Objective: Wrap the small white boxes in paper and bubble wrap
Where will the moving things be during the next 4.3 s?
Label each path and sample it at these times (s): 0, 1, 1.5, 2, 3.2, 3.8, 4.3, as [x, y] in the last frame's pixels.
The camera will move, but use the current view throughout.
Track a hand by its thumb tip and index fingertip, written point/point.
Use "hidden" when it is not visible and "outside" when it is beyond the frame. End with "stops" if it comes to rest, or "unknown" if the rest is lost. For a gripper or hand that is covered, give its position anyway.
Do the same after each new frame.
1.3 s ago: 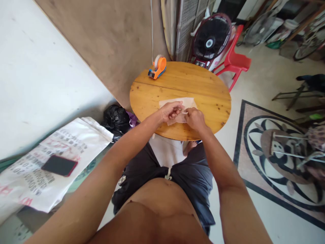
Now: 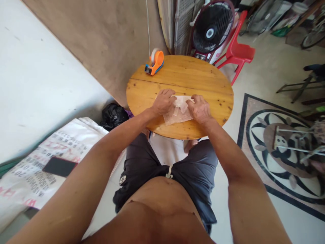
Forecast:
translucent bubble wrap sheet: [179, 110] [172, 104] [174, 101] [178, 99] [180, 111] [181, 109] [180, 106]
left hand: [174, 104]/[176, 101] [180, 85]/[177, 88] [171, 86]/[172, 80] [178, 113]/[179, 100] [178, 110]/[180, 105] [179, 108]/[181, 104] [181, 108]/[182, 103]
right hand: [190, 106]/[187, 103] [180, 109]/[178, 99] [181, 111]/[180, 99] [181, 112]/[183, 97] [182, 122]/[182, 112] [182, 123]/[177, 121] [184, 117]/[180, 117]

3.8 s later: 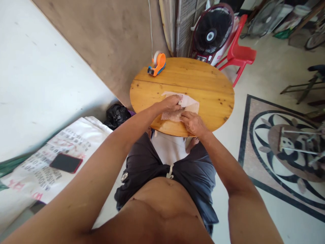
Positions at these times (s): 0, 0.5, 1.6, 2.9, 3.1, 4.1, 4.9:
translucent bubble wrap sheet: [182, 107] [181, 105] [183, 100] stops
right hand: [183, 121]/[178, 119] [185, 115]/[181, 115] [190, 98]/[188, 92] [193, 100]/[189, 89] [190, 100]/[185, 94] unknown

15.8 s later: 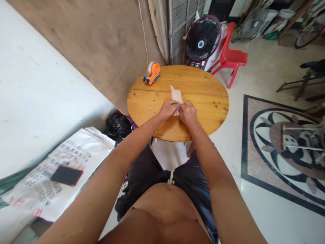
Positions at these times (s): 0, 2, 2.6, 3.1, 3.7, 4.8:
translucent bubble wrap sheet: [177, 100] [178, 100] [178, 98] [180, 99] [181, 104] [180, 110]
left hand: [177, 106]/[181, 106] [183, 112]/[184, 105] [183, 112]/[184, 106] [183, 113]/[183, 105] [181, 113]/[180, 107] [179, 111]/[178, 108]
right hand: [180, 107]/[179, 108] [175, 99]/[181, 98] [174, 99]/[178, 97] [177, 100]/[179, 98] unknown

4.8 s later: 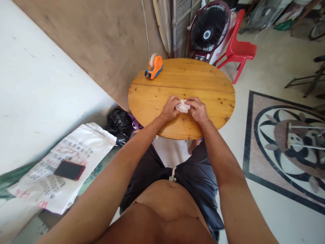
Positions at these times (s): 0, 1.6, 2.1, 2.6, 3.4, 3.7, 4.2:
right hand: [188, 106]/[184, 105] [185, 102]/[184, 101] [188, 114]/[188, 105] [188, 109]/[187, 108] [187, 111]/[187, 110] [186, 110]/[188, 107] [187, 111]/[189, 110]

